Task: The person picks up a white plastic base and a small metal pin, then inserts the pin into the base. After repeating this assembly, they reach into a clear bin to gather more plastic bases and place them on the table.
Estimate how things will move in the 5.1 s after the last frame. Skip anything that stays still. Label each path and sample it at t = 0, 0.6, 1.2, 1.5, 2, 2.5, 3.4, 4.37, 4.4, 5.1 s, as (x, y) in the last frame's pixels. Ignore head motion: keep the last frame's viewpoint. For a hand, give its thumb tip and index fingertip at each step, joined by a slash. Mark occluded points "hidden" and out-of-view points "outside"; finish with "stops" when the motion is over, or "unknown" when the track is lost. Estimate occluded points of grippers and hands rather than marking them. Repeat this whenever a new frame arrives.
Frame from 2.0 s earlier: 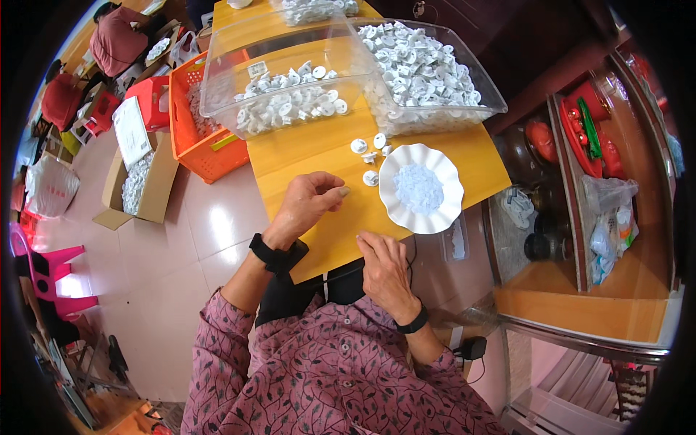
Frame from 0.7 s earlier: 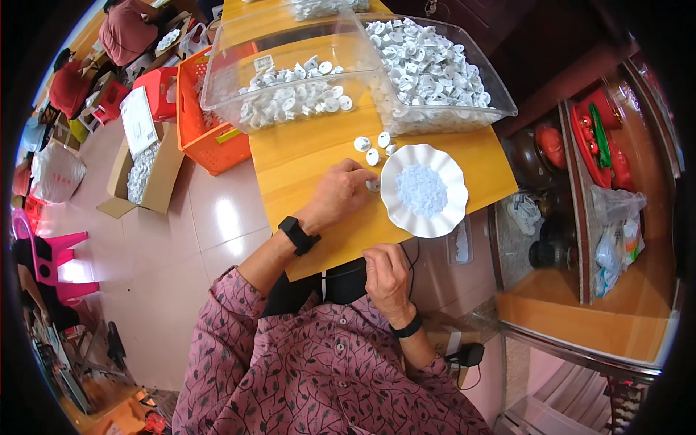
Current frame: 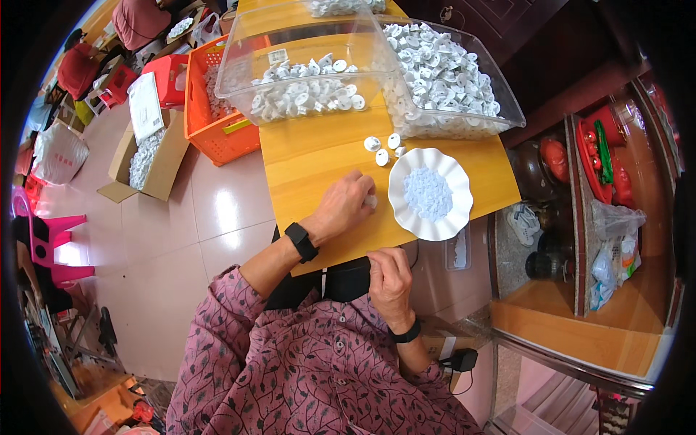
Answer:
white round plastic base: (371, 201) (362, 228) (353, 241) (352, 241) (352, 243) (351, 244) (347, 239) (338, 228) (336, 226) hidden
tiny pale pin: hidden (382, 255) (365, 248) (362, 247) (360, 247) (357, 246) (352, 245) hidden hidden hidden
left hand: (369, 204)/(367, 194) (351, 229)/(363, 218) (338, 243)/(354, 229) (339, 244)/(354, 230) (341, 245)/(356, 233) (342, 249)/(356, 233) (337, 241)/(352, 231) (326, 225)/(342, 221) (324, 221)/(340, 218) (279, 67)/(286, 69)
right hand: (377, 261)/(373, 254) (387, 260)/(388, 254) (372, 254)/(379, 242) (367, 252)/(372, 241) (365, 252)/(368, 240) (364, 253)/(365, 241) (357, 250)/(362, 242) (357, 252)/(360, 251) (357, 254)/(361, 252) (373, 260)/(375, 257)

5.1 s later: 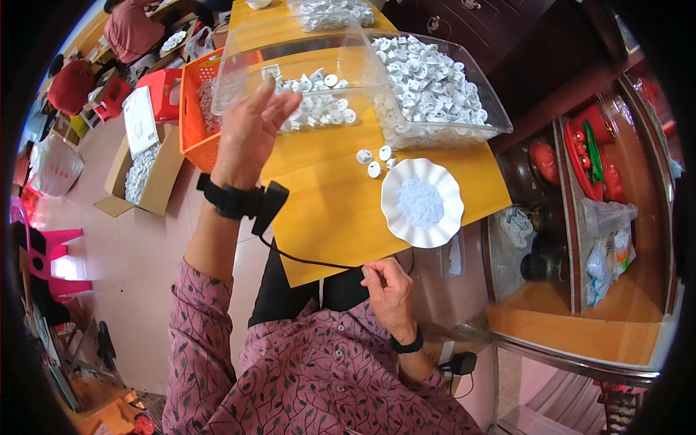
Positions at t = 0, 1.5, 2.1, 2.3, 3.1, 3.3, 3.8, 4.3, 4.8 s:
white round plastic base: (364, 157) (349, 203) (341, 237) (341, 244) (334, 247) stops
tiny pale pin: hidden hidden (379, 241) (374, 242) (349, 252) (346, 251) stops
left hand: (270, 83)/(277, 85) (345, 205)/(347, 194) (336, 241)/(341, 230) (331, 245)/(343, 234) (322, 248)/(335, 236) (323, 249)/(333, 237) (324, 251)/(334, 239) (327, 253)/(335, 239) (322, 249)/(332, 235)
right hand: (368, 269)/(370, 266) (396, 238)/(398, 235) (381, 245)/(381, 233) (378, 245)/(376, 232) (352, 255)/(353, 249) (348, 256)/(349, 249) stops

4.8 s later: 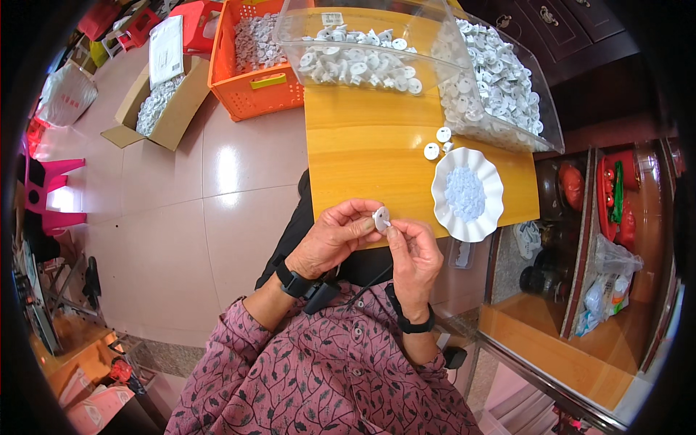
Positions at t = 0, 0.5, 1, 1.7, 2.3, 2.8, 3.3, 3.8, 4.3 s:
white round plastic base: (382, 219) (382, 221) (383, 218) (357, 24) hidden hidden hidden hidden hidden
white round plastic base: (432, 151) (432, 151) (432, 151) (432, 151) (427, 150) (408, 170) (397, 194) (376, 221) (379, 220)
tiny pale pin: hidden hidden hidden hidden hidden hidden hidden (405, 227) (388, 225)
left hand: (367, 220)/(379, 208) (371, 223)/(381, 210) (372, 220)/(382, 207) (343, 18)/(351, 21) (426, 157)/(434, 141) (405, 173)/(407, 161) (399, 210)/(397, 191) (379, 235)/(382, 215) (383, 235)/(385, 210)
right hand: (391, 230)/(395, 224) (393, 230)/(397, 227) (393, 228)/(396, 226) (396, 245)/(399, 241) (435, 234)/(454, 223) (428, 222)/(444, 211) (434, 223)/(439, 221) (410, 228)/(410, 221) (392, 229)/(393, 221)

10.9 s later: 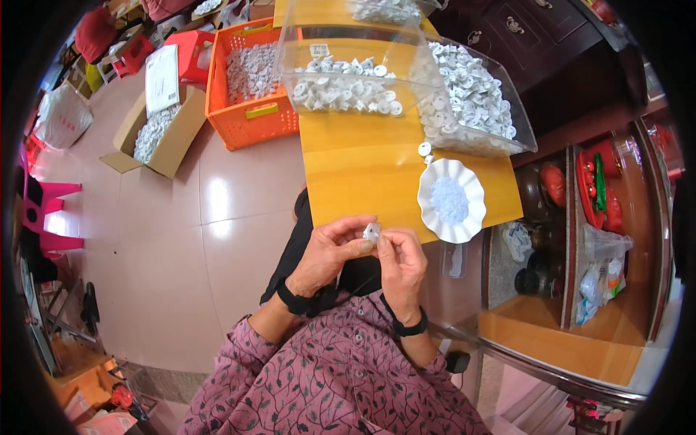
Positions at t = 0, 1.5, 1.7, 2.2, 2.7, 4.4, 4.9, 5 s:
white round plastic base: (424, 149) (427, 161) (421, 164) (404, 171) (394, 175) (383, 239) (376, 243) (376, 243)
left hand: (369, 244)/(374, 220) (418, 165)/(430, 160) (417, 168)/(427, 165) (392, 187)/(393, 182) (391, 183)/(391, 172) (387, 238)/(391, 235) (381, 236)/(385, 240) (380, 236)/(384, 240)
right hand: (384, 239)/(384, 238) (425, 245)/(429, 244) (434, 241)/(442, 235) (416, 229)/(438, 220) (426, 236)/(440, 225) (398, 240)/(395, 245) (387, 241)/(388, 247) (386, 243)/(387, 248)

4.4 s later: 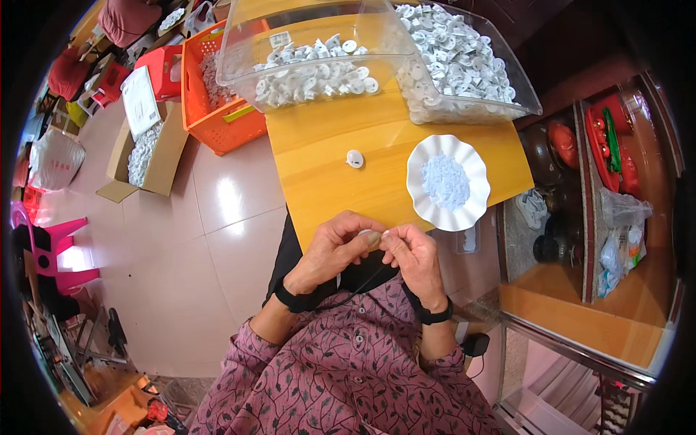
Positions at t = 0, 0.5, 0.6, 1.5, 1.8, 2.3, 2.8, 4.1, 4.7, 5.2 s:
white round plastic base: (370, 237) (364, 241) (364, 242) (356, 243) (359, 241) (358, 245) (360, 247) (366, 226) stops
tiny pale pin: (386, 233) (375, 236) (374, 236) (366, 235) (368, 231) (370, 231) (370, 232) (374, 231) hidden hidden
left hand: (374, 235)/(380, 231) (367, 233)/(374, 235) (366, 233)/(373, 235) (361, 223)/(363, 236) (360, 220)/(363, 230) (359, 223)/(366, 233) (360, 225)/(366, 229) (356, 236)/(365, 214) (352, 235)/(360, 216) (355, 240)/(359, 218)
right hand: (388, 235)/(386, 240) (376, 237)/(379, 242) (375, 239)/(378, 243) (378, 234)/(379, 236) (367, 237)/(369, 238) (376, 236)/(372, 240) (372, 236)/(368, 238) (377, 234)/(383, 233) stops

